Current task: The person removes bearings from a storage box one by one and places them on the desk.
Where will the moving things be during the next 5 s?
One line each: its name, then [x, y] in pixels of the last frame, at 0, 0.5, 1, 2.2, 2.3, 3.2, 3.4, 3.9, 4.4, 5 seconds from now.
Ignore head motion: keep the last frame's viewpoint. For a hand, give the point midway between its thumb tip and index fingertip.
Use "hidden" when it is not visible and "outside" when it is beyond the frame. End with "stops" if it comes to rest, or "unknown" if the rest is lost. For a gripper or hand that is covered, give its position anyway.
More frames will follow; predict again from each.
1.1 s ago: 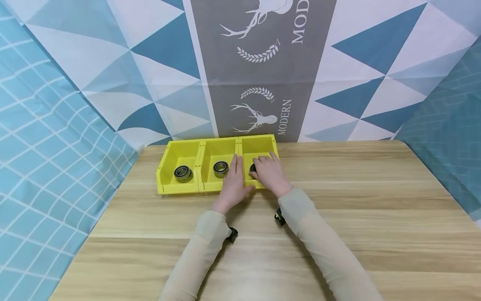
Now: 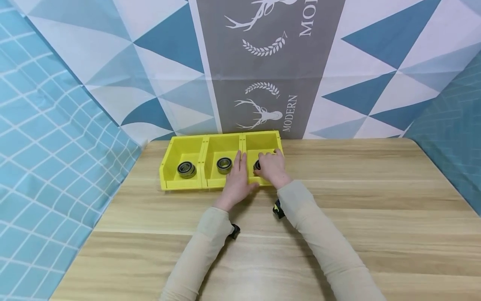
black and silver ring bearing: [259, 166] [260, 160] [262, 157] [283, 162] [285, 164] [302, 179] [305, 180] [305, 188] stops
right hand: [253, 165] [251, 159] [254, 157] [275, 163] [278, 165] [294, 181] [297, 183] [300, 191] stops

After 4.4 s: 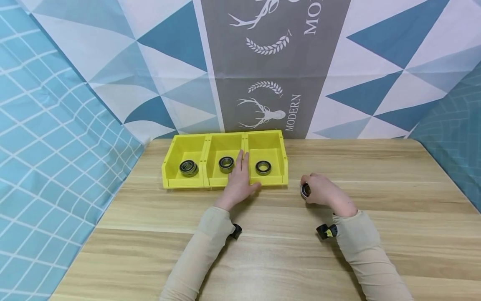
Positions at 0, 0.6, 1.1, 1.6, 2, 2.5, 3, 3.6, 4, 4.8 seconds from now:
right hand: [302, 194] [302, 195] [301, 195] [303, 195] [298, 190] [265, 171] [251, 163] [254, 167] stops

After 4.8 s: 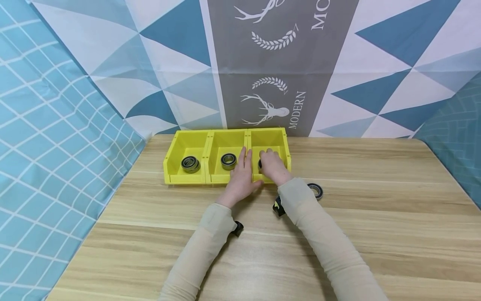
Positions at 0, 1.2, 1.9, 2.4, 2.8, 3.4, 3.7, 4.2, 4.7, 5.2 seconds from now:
black and silver ring bearing: [261, 164] [264, 157] [268, 160] [273, 164] [277, 167] [282, 172] [285, 174] [290, 177] [297, 179] [303, 184]
right hand: [256, 164] [258, 158] [260, 160] [264, 164] [267, 166] [273, 171] [275, 173] [280, 177] [286, 179] [294, 185]

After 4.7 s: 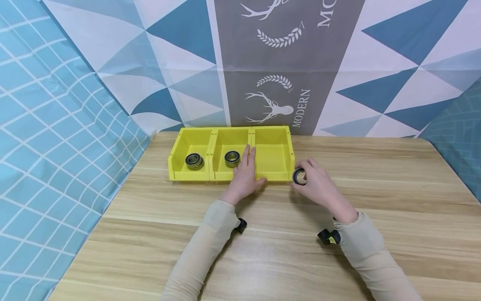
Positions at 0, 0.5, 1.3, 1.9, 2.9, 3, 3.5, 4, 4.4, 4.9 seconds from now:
black and silver ring bearing: [301, 176] [307, 181] [313, 186] [301, 195] [298, 200] stops
right hand: [290, 177] [298, 183] [304, 187] [291, 199] [287, 204] stops

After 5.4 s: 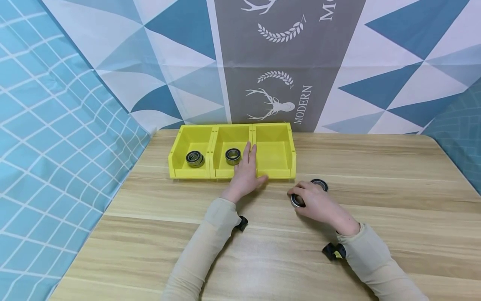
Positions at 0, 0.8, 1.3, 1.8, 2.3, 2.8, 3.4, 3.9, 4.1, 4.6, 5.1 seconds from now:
black and silver ring bearing: [298, 200] [297, 201] [304, 192] stops
right hand: [288, 202] [288, 202] [283, 193] [261, 170] [256, 171] stops

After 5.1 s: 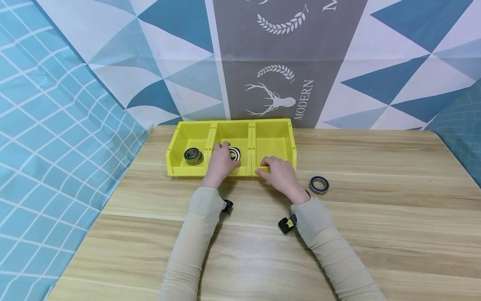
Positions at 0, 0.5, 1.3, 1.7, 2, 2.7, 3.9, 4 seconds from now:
black and silver ring bearing: [234, 154] [235, 153] [238, 157] [239, 165] [240, 172] [246, 189] [253, 196] [254, 196]
left hand: [229, 154] [231, 154] [235, 158] [236, 166] [236, 174] [242, 193] [248, 200] [249, 200]

